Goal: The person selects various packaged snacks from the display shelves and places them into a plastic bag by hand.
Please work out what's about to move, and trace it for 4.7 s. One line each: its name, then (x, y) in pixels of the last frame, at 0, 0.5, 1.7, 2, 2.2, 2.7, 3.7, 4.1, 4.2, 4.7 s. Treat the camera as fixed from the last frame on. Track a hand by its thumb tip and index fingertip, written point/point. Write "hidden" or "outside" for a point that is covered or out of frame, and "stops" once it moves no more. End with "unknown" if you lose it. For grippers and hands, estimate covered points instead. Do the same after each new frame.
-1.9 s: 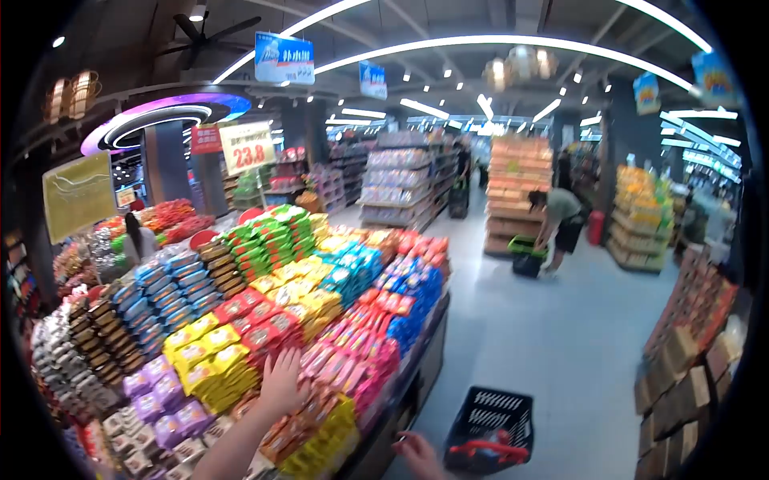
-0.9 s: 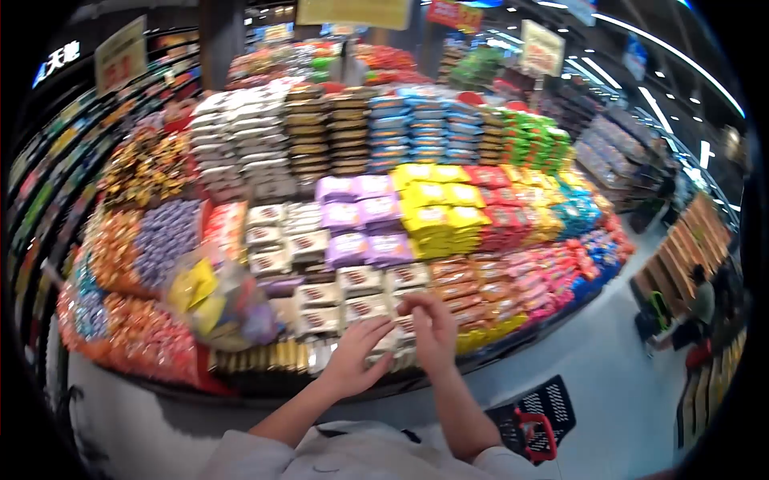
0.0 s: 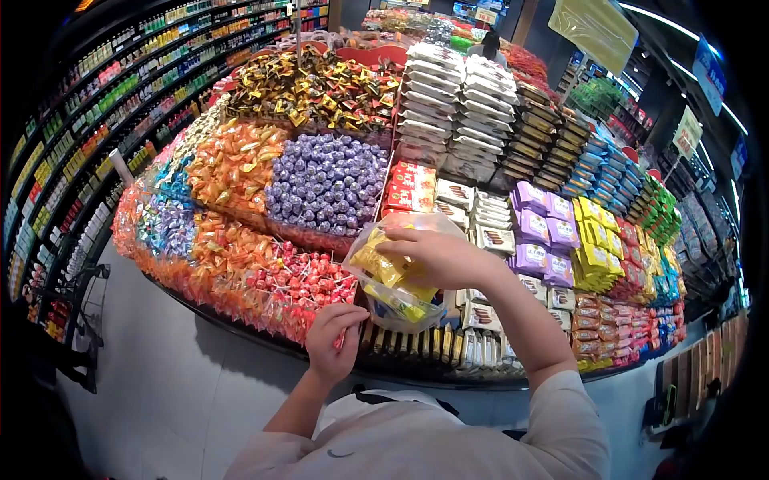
golden cracker packet: (382, 254) (448, 212) (538, 367) (556, 363) (566, 364) (573, 354) (536, 318) (538, 309) (537, 305) (574, 313)
bright yellow biscuit packet: (411, 278) (460, 253) (563, 396) (581, 401) (596, 399) (587, 386) (613, 262) stops
left hand: (354, 325)/(364, 315) (365, 321)/(376, 311) (559, 369)/(560, 352) (585, 363)/(586, 351) (591, 366)/(594, 360) (592, 378)/(595, 367) (550, 337)/(556, 325) (547, 317)/(552, 311) (546, 313)/(551, 308) (596, 319)/(590, 295)
right hand: (411, 281)/(384, 252) (487, 226)/(476, 202) (585, 384)/(583, 369) (603, 395)/(601, 385) (616, 400)/(619, 387) (606, 389)/(610, 372) (627, 260)/(627, 262) (631, 262)/(631, 260) (630, 271)/(633, 265) (611, 319)/(621, 291)

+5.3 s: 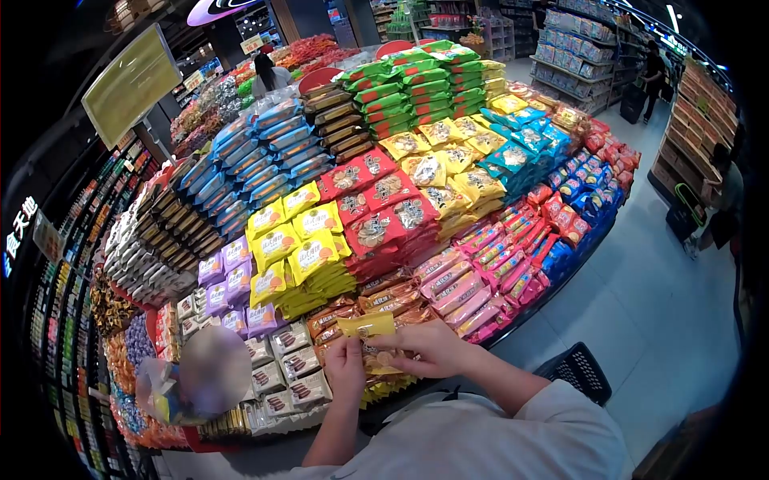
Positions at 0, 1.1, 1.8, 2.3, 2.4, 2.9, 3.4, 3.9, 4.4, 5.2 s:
golden cracker packet: (370, 340) (456, 175) (436, 161) hidden hidden hidden hidden hidden hidden hidden
white wafer packets: hidden hidden hidden hidden hidden hidden (154, 374) (129, 371) (177, 401) (213, 398)
left hand: (349, 336)/(362, 338) (327, 375)/(341, 360) (319, 387)/(331, 374) (237, 393)/(235, 379) (196, 396)/(193, 383) (147, 391)/(138, 374) (160, 386)/(158, 369) (132, 379)/(123, 360) (168, 423)/(169, 394) (225, 416)/(223, 393)
right hand: (392, 359)/(371, 339) (449, 181)/(447, 169) (427, 165)/(424, 153) (400, 248)/(388, 223) (404, 279)/(394, 258) (335, 341)/(327, 327) (285, 375)/(279, 364) (286, 379)/(280, 369) (203, 426)/(199, 386) (224, 421)/(209, 401)

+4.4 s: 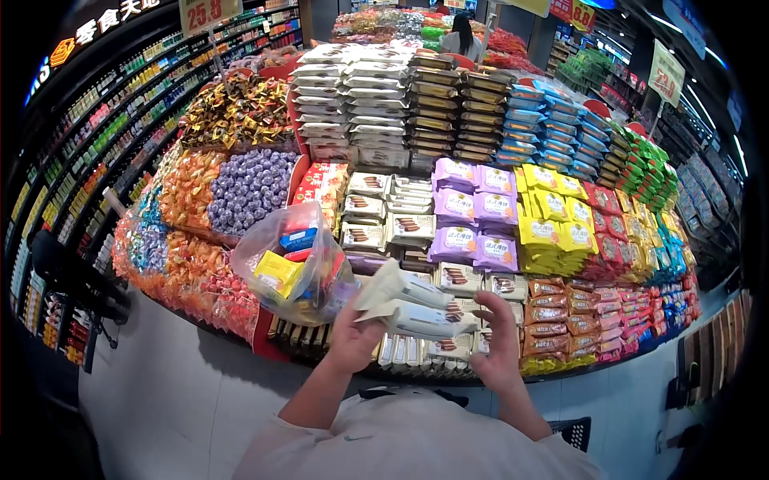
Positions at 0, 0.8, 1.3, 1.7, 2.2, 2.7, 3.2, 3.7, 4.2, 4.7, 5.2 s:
white wafer packets: (408, 302) (438, 315) (438, 317) (418, 333) (447, 378) (477, 391) (529, 398) (553, 390) (436, 158) (333, 52) (336, 56)
left hand: (372, 332)/(368, 282) (442, 343)/(437, 312) (416, 336)/(425, 309) (422, 345)/(429, 317) (435, 393)/(443, 362) (473, 424)/(471, 382) (526, 427)/(543, 413) (550, 412)/(565, 395) (449, 195)/(449, 159) (323, 58)/(323, 41) (319, 62)/(323, 48)
right hand: (470, 352)/(484, 298) (445, 349)/(463, 318) (452, 347)/(477, 320) (426, 366)/(437, 348) (455, 387)/(466, 345) (506, 397)/(519, 371) (547, 412)/(566, 389) (574, 412)/(594, 386) (560, 401)/(575, 382) (526, 404)/(544, 391) (500, 408)/(525, 396)

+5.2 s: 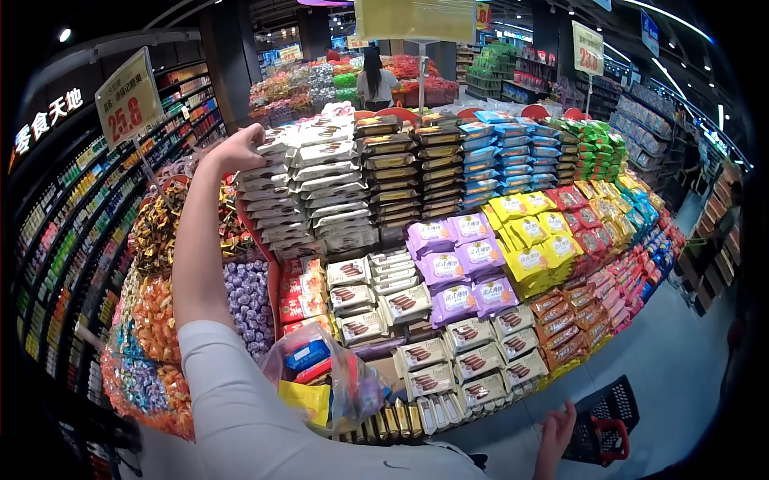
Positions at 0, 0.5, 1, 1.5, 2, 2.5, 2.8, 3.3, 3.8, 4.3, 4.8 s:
bright yellow biscuit packet: (304, 401) (304, 401) (304, 401) (304, 401) (304, 401) (304, 401) (313, 398) (317, 407) (319, 404) (314, 405) (266, 401)
blue snack packet: hidden hidden hidden hidden hidden (309, 416) (309, 416) (322, 416) (335, 415) (347, 413) (304, 405)
left hand: (261, 161)/(260, 143) (269, 150)/(262, 133) (322, 154)/(319, 132) (323, 159)/(321, 136) (314, 231)/(316, 200) (304, 426)/(300, 406) (306, 421)/(305, 394) (316, 431)/(332, 390) (323, 429)/(329, 390) (317, 429)/(341, 373) (288, 426)/(263, 362)
right hand: (551, 421)/(568, 401) (543, 414)/(560, 394) (540, 412)/(557, 392) (536, 410)/(551, 390) (507, 395)/(509, 375) (413, 404)/(402, 388) (399, 409)/(388, 393) (435, 411)/(428, 394) (451, 411)/(447, 393) (444, 414)/(439, 399) (452, 418)/(447, 402)

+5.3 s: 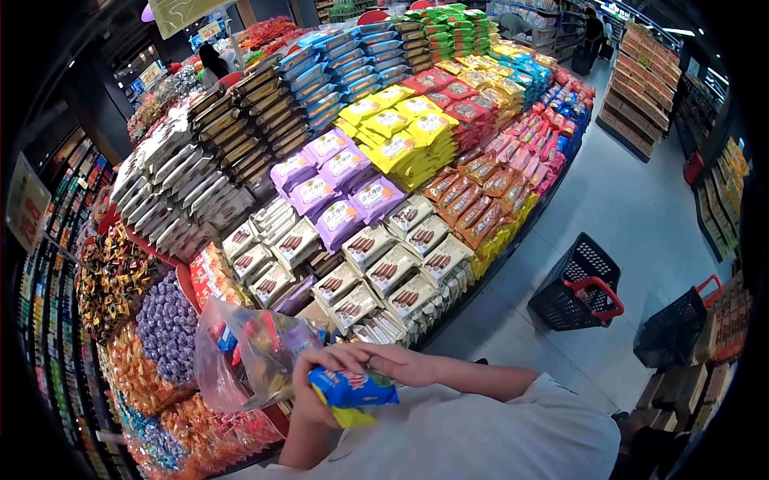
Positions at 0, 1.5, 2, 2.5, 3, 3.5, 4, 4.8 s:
bright yellow biscuit packet: (350, 412) (568, 250) (565, 241) (391, 92) (370, 101) (369, 102) (365, 72) (373, 80)
blue snack packet: (353, 388) (598, 249) (592, 230) (576, 200) (556, 194) (547, 180) (550, 180) (555, 182)
left hand: (331, 425)/(328, 364) (579, 255)/(560, 231) (558, 254)/(559, 233) (393, 106)/(389, 76) (371, 108)/(362, 93) (374, 111)/(360, 102) (382, 75)/(355, 58) (371, 90)/(377, 75)
right hand: (370, 358)/(347, 348) (585, 271)/(580, 257) (585, 249)/(574, 239) (574, 216)/(571, 209) (557, 208)/(555, 202) (548, 193)/(544, 188) (551, 192)/(547, 188) (556, 194)/(551, 191)

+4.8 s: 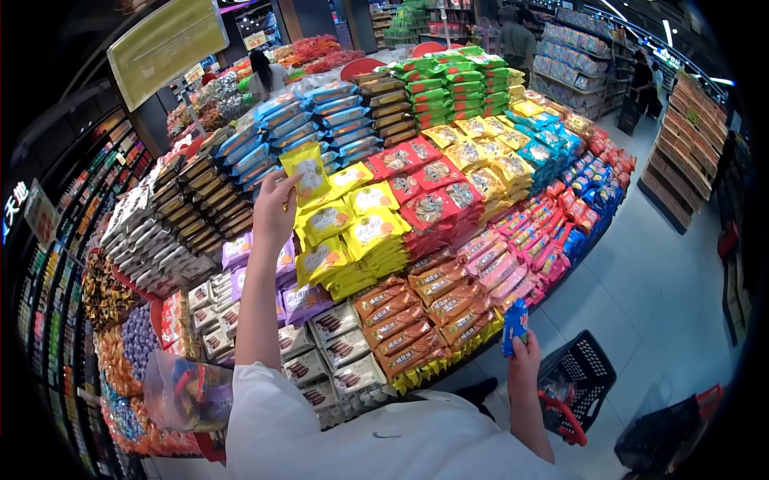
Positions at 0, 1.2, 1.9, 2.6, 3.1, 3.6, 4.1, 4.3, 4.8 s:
bright yellow biscuit packet: (306, 173) (352, 174) stops
blue snack packet: (515, 326) (520, 332) (518, 336) (515, 335) (520, 322) (529, 266) (584, 181) (583, 170) (576, 171)
left hand: (291, 193)/(299, 175) (347, 182)/(345, 181) (319, 270)/(311, 251) (338, 264)/(329, 241) (322, 266)/(317, 243) (309, 291)/(302, 270) (334, 289)/(321, 274) (350, 286)/(337, 270) (421, 306)/(411, 290)
right hand: (516, 338)/(516, 328) (520, 343)/(521, 333) (518, 345)/(520, 336) (516, 345)/(518, 334) (518, 334)/(527, 320) (530, 286)/(543, 264) (585, 195)/(591, 176) (592, 181)/(592, 164) (589, 173)/(580, 160)

